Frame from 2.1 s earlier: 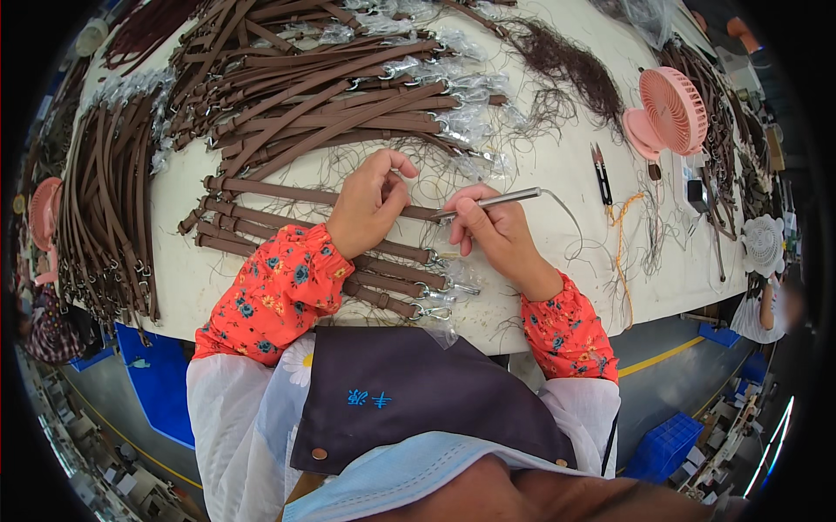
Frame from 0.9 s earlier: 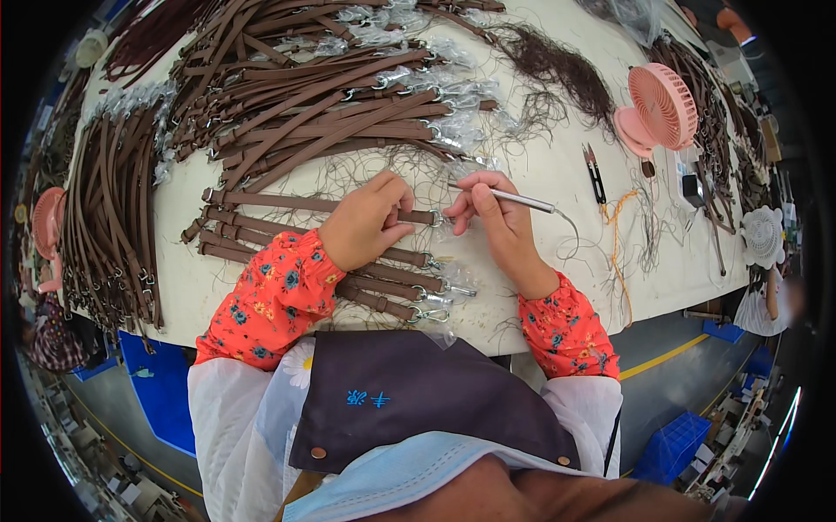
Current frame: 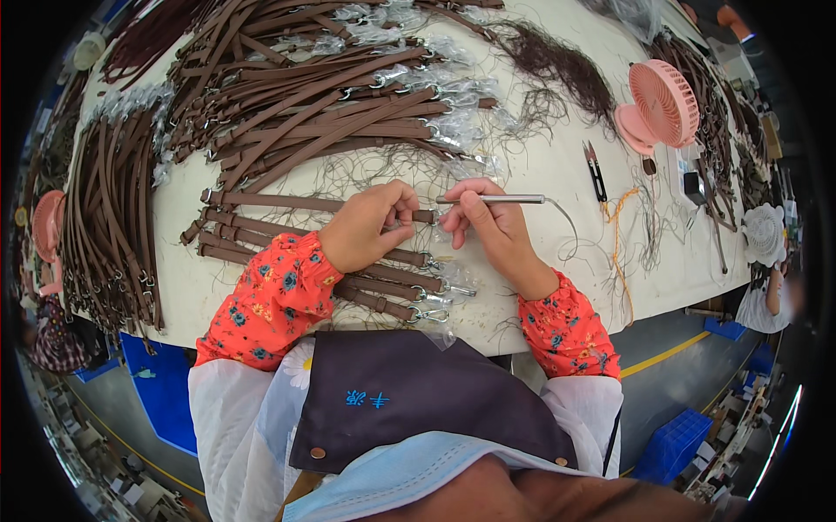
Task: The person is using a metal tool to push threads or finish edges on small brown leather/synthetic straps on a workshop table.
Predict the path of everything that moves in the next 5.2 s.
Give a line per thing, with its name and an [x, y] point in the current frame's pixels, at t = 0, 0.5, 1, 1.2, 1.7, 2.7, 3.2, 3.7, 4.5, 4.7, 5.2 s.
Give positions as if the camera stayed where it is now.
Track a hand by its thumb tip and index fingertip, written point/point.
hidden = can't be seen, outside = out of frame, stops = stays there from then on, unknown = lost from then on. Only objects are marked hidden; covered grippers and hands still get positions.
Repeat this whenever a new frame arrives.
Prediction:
right hand: [468, 194]/[448, 198] [463, 196]/[445, 205] [456, 201]/[439, 218] [457, 201]/[439, 217] [456, 201]/[439, 219] [480, 188]/[455, 185] [464, 196]/[443, 215] [460, 196]/[442, 222] [459, 200]/[440, 212] [460, 199]/[439, 217] [457, 201]/[438, 219]

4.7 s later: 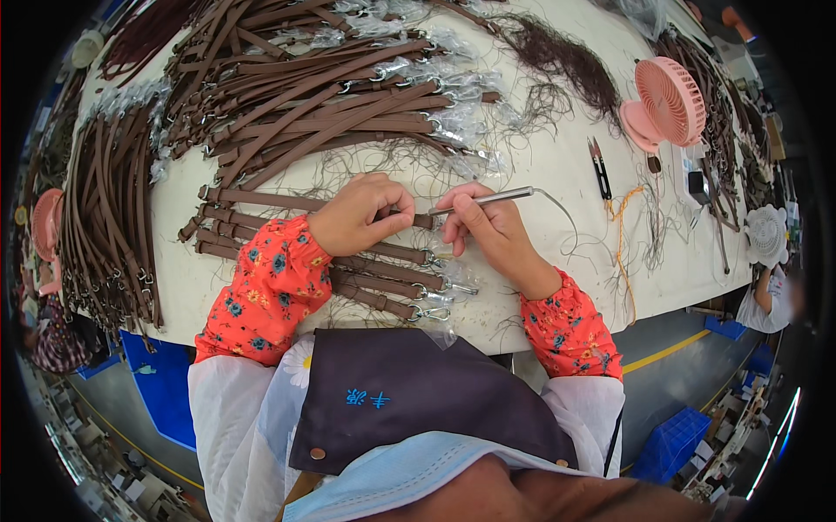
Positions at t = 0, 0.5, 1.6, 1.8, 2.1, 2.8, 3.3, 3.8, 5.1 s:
corded metal pen tool: [487, 200] [484, 202] [483, 202] [486, 201] [490, 200] [506, 197] [493, 206] [485, 214] [507, 197]
brown strap with metal clasp: [320, 205] hidden [319, 205] [320, 206] [318, 222] stops
brown strap with metal clasp: hidden hidden hidden hidden [337, 139] [335, 141] [324, 214] [337, 220] [321, 195]
right hand: [461, 195]/[440, 214] [459, 197]/[439, 215] [459, 198]/[438, 217] [461, 196]/[439, 215] [467, 195]/[445, 201] [489, 176]/[474, 161] [466, 201]/[464, 185] [452, 219]/[461, 205] [480, 188]/[462, 173]

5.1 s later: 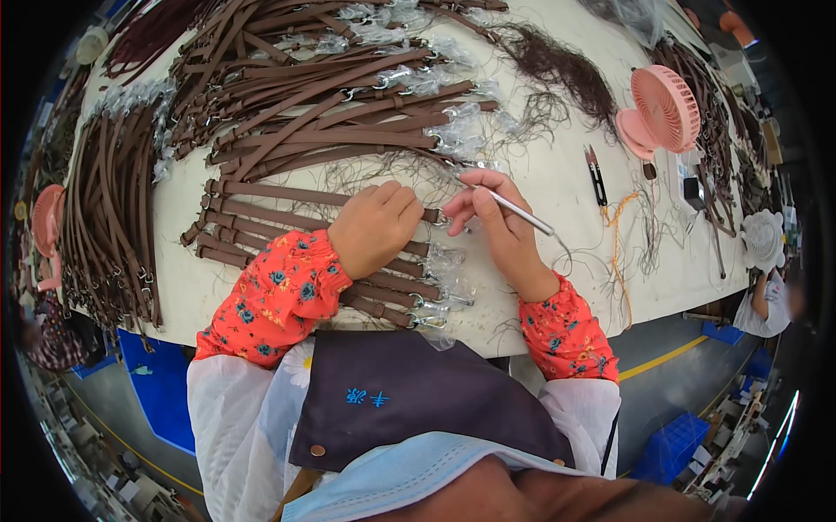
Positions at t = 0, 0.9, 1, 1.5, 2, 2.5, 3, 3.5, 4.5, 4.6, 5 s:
corded metal pen tool: [506, 204] [486, 206] [486, 206] [493, 204] [491, 204] [489, 204] [488, 205] [487, 206] [483, 204] [488, 205] [500, 202]
left hand: [410, 220]/[412, 215] [414, 215]/[410, 207] [414, 215]/[410, 207] [412, 210]/[413, 198] [413, 207]/[412, 197] [412, 221]/[408, 213] [408, 211]/[412, 203] [409, 204]/[411, 200] [412, 203]/[410, 198] [411, 202]/[411, 196] [403, 208]/[403, 194]
right hand: [479, 194]/[462, 179] [454, 205]/[440, 216] [453, 205]/[440, 217] [461, 200]/[445, 209] [458, 202]/[442, 210] [459, 201]/[443, 212] [457, 202]/[441, 212] [456, 202]/[441, 211] [454, 203]/[439, 211] [455, 203]/[441, 211] [467, 195]/[448, 202]

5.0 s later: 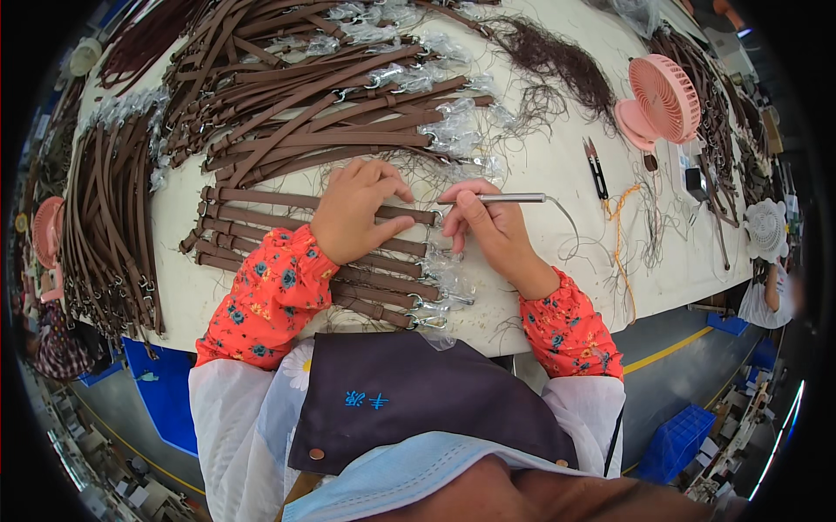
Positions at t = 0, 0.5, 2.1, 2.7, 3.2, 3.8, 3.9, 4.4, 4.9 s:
corded metal pen tool: [496, 198] [502, 196] [485, 202] [484, 202] [486, 200] [491, 202] [492, 206] [491, 219] [524, 207]
brown strap with metal clasp: hidden hidden hidden hidden hidden hidden [323, 153] [328, 145] [331, 168]
left hand: [399, 208]/[398, 194] [404, 225]/[403, 206] [411, 215]/[408, 209] [410, 211]/[406, 204] [407, 207]/[403, 201] [355, 148]/[355, 152] [313, 121]/[314, 125] [370, 154]/[379, 128] [377, 179]/[377, 172]
right hand: [463, 193]/[444, 200] [473, 188]/[452, 191] [455, 203]/[436, 219] [454, 201]/[436, 219] [455, 199]/[437, 212] [459, 199]/[439, 201] [459, 201]/[440, 199] [463, 206]/[446, 192] [506, 190]/[499, 163]

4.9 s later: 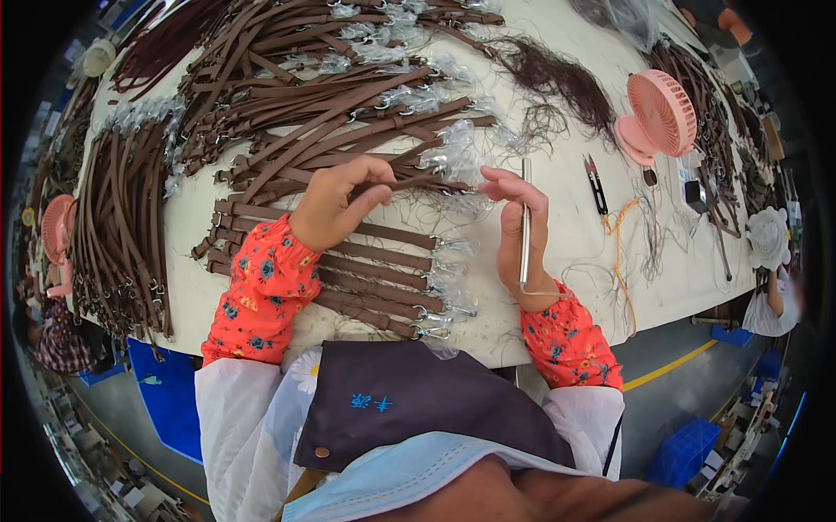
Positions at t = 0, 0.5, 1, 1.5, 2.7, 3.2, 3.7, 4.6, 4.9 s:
corded metal pen tool: [525, 222] [483, 227] [514, 217] [489, 216] [485, 217] [487, 213] [493, 212] [503, 211] [506, 211]
brown strap with metal clasp: [342, 183] [332, 198] [333, 195] [333, 192] [334, 192] [334, 193] [334, 194] [333, 196] [330, 204]
left hand: [386, 195]/[386, 188] [389, 212]/[393, 205] [405, 229]/[411, 208] [411, 225]/[411, 218] [406, 213]/[406, 208] [415, 215]/[417, 208] [413, 216]/[413, 211] [409, 233]/[411, 218] [411, 237]/[413, 229]
right hand: [508, 206]/[501, 181] [457, 217]/[451, 199] [479, 201]/[468, 187] [462, 212]/[445, 221] [457, 214]/[442, 224] [461, 209]/[445, 217] unknown

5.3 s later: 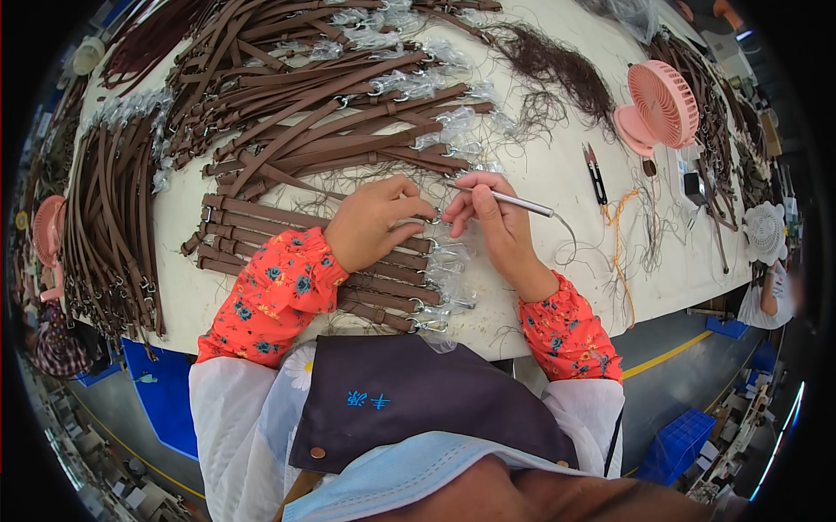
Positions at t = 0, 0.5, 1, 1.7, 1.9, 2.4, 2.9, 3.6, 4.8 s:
corded metal pen tool: [506, 198] [487, 204] [481, 206] [485, 204] [484, 204] [482, 205] [482, 205] [469, 238] [464, 220]
brown strap with metal clasp: [319, 222] [319, 222] [319, 222] [319, 222] [319, 222] [319, 222] [319, 222] [315, 255] [316, 254]
brown strap with metal clasp: [323, 192] [324, 193] [324, 194] [324, 194] [323, 195] [323, 195] [324, 194] [307, 237] [313, 241]
brown strap with metal clasp: hidden hidden hidden hidden hidden hidden [333, 152] [333, 152] [325, 197]
left hand: [417, 225]/[427, 210] [407, 213]/[408, 206] [408, 216]/[409, 210] [408, 214]/[415, 205] [411, 209]/[413, 201] [411, 214]/[412, 206] [409, 212]/[411, 206] [379, 241]/[382, 238] [369, 203]/[380, 188]
right hand: [480, 189]/[456, 185] [463, 200]/[444, 211] [457, 202]/[439, 216] [462, 198]/[441, 209] unknown

